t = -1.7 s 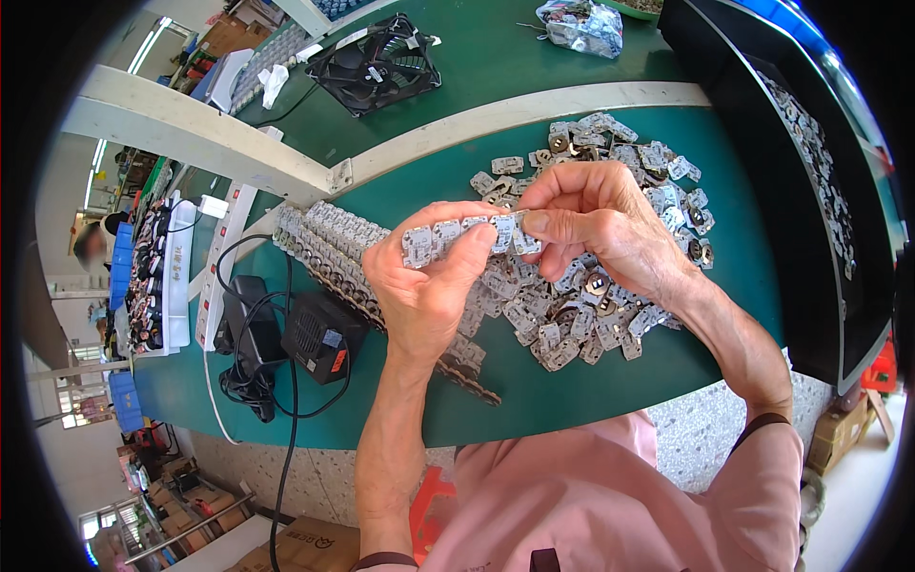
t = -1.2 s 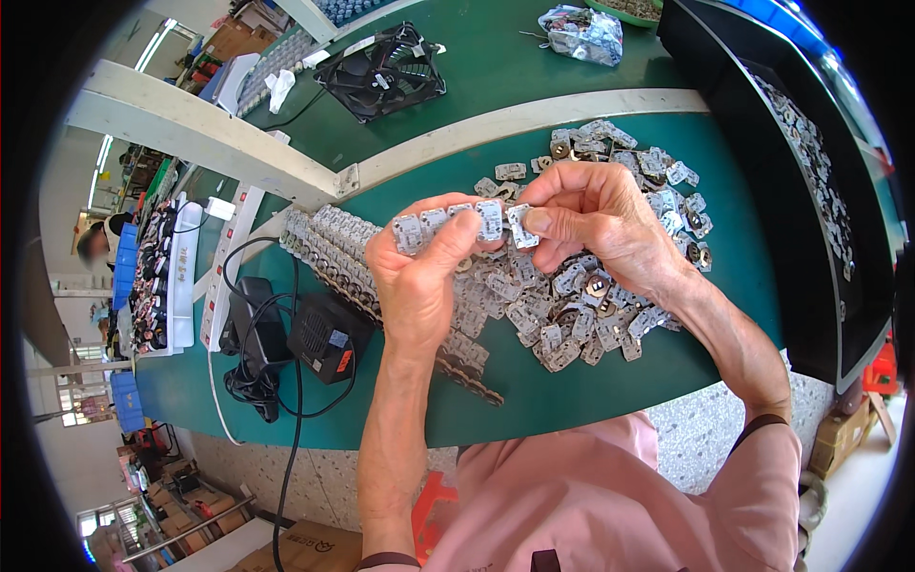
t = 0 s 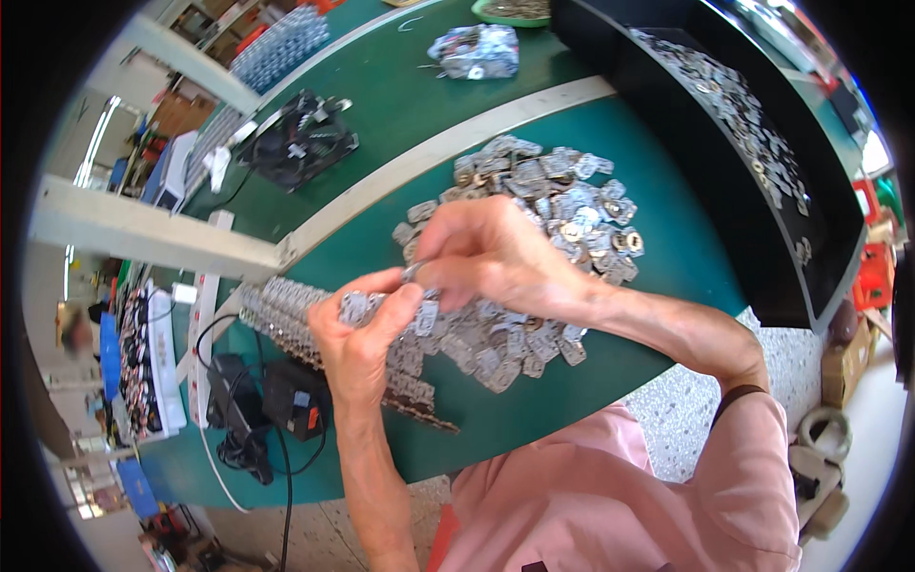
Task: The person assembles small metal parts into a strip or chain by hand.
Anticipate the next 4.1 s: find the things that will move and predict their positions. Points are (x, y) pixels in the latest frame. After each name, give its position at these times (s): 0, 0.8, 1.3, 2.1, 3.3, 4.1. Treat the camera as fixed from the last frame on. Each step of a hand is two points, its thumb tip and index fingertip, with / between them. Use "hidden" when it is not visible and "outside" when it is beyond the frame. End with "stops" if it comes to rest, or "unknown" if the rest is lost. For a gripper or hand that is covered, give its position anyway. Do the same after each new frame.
strip of linked grey metal plates: (386, 309) (387, 303) (371, 284) (376, 285) (387, 276) (395, 285)
small round silver disc: (412, 273) (436, 233) (431, 261) hidden hidden hidden
left hand: (408, 288)/(396, 273) (426, 289)/(418, 286) (382, 269)/(387, 259) (394, 267)/(396, 256) (384, 263)/(403, 250) (387, 276)/(396, 263)
right hand: (425, 274)/(427, 267) (438, 228)/(439, 228) (437, 256)/(434, 251) (438, 270)/(434, 264) (437, 254)/(433, 255) (431, 263)/(430, 265)

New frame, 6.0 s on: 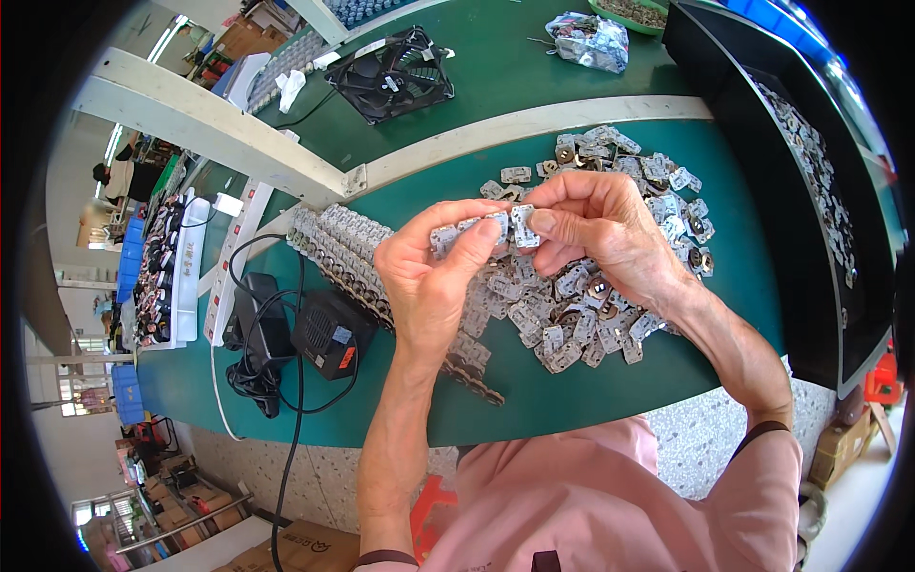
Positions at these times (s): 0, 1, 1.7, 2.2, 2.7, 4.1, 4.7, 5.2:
strip of linked grey metal plates: (469, 235) (460, 254) (479, 263) (471, 239) (476, 241) (496, 234) (485, 231) (488, 233)
small round silver disc: hidden hidden (547, 190) (522, 233) hidden hidden hidden hidden
left hand: (495, 226)/(498, 210) (503, 236)/(496, 228) (526, 268)/(515, 250) (482, 223)/(497, 217) (493, 228)/(500, 224) (489, 224)/(505, 225) (489, 229)/(499, 216) (498, 245)/(504, 222)
right hand: (533, 217)/(524, 216) (531, 224)/(534, 225) (553, 183)/(549, 183) (531, 231)/(527, 223) (530, 238)/(525, 230) (536, 227)/(523, 227) (536, 221)/(526, 222) (536, 221)/(530, 222)

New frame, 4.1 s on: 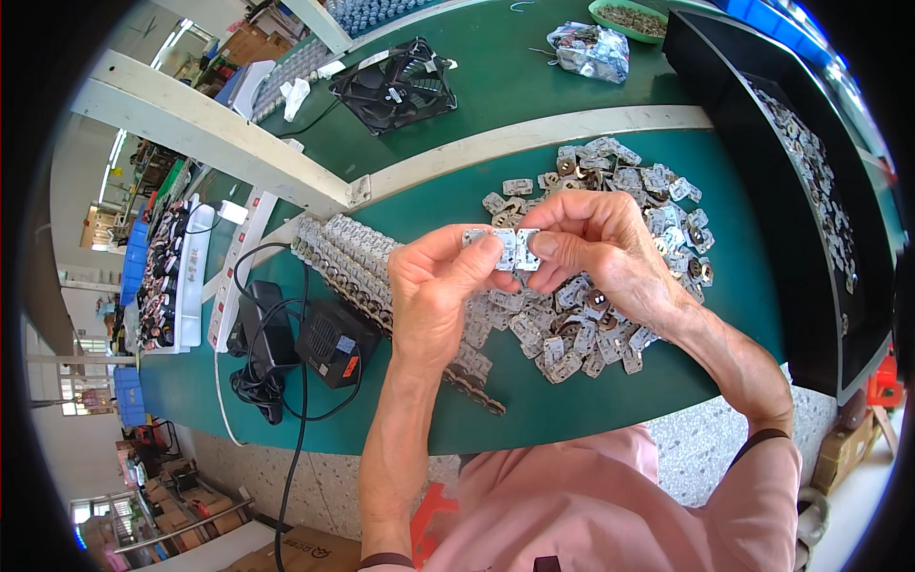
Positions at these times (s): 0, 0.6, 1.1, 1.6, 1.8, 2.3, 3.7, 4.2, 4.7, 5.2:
left hand: (489, 238)/(505, 239) (489, 243)/(500, 229) (498, 258)/(504, 235) (500, 269)/(507, 243) (500, 268)/(506, 243) (498, 252)/(498, 229) (508, 258)/(503, 251) (502, 250)/(498, 225) (503, 256)/(497, 233) (505, 240)/(504, 223)
right hand: (536, 241)/(524, 240) (536, 235)/(526, 235) (535, 235)/(531, 234) (531, 249)/(527, 245) (530, 252)/(527, 248) (532, 240)/(528, 234) (539, 232)/(544, 233) (546, 217)/(547, 219) (529, 257)/(530, 257) (532, 250)/(533, 245)

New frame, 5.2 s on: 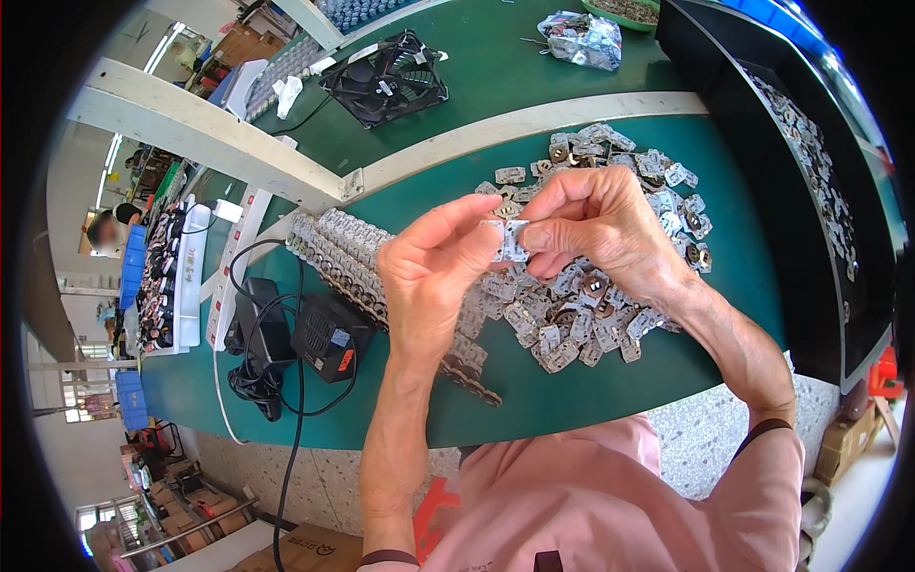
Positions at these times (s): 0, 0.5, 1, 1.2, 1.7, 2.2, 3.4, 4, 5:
strip of linked grey metal plates: (503, 239) (505, 247) (490, 233) (499, 233) (500, 240) (500, 237) (504, 245) (502, 249) (489, 261)
left hand: (497, 228)/(496, 211) (493, 236)/(502, 231) (492, 231)/(495, 207) (506, 243)/(505, 211) (504, 243)/(507, 221) (503, 242)/(506, 222) (506, 248)/(499, 239) (508, 241)/(505, 234) (497, 237)/(492, 222)
right hand: (525, 237)/(527, 233) (523, 233)/(523, 233) (530, 215)/(531, 219) (525, 221)/(531, 223) (525, 229)/(531, 230) (527, 230)/(527, 228) (528, 235)/(528, 226) (525, 239)/(527, 233) (542, 196)/(533, 187)

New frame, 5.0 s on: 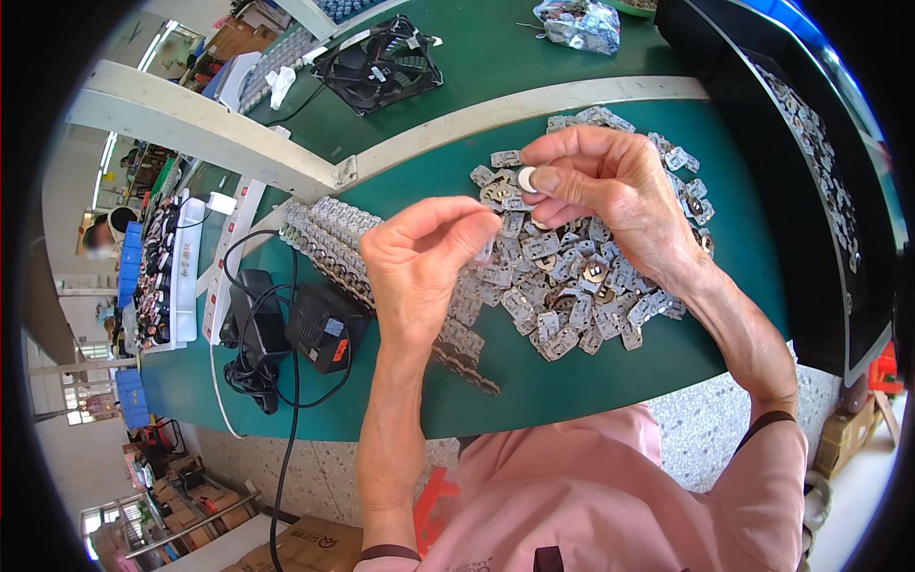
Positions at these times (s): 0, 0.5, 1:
strip of linked grey metal plates: (483, 246) (490, 224) (504, 226)
small round silver disc: (529, 179) (511, 222) hidden
right hand: (537, 178)/(528, 170) (521, 217)/(511, 210) (522, 218)/(514, 208)

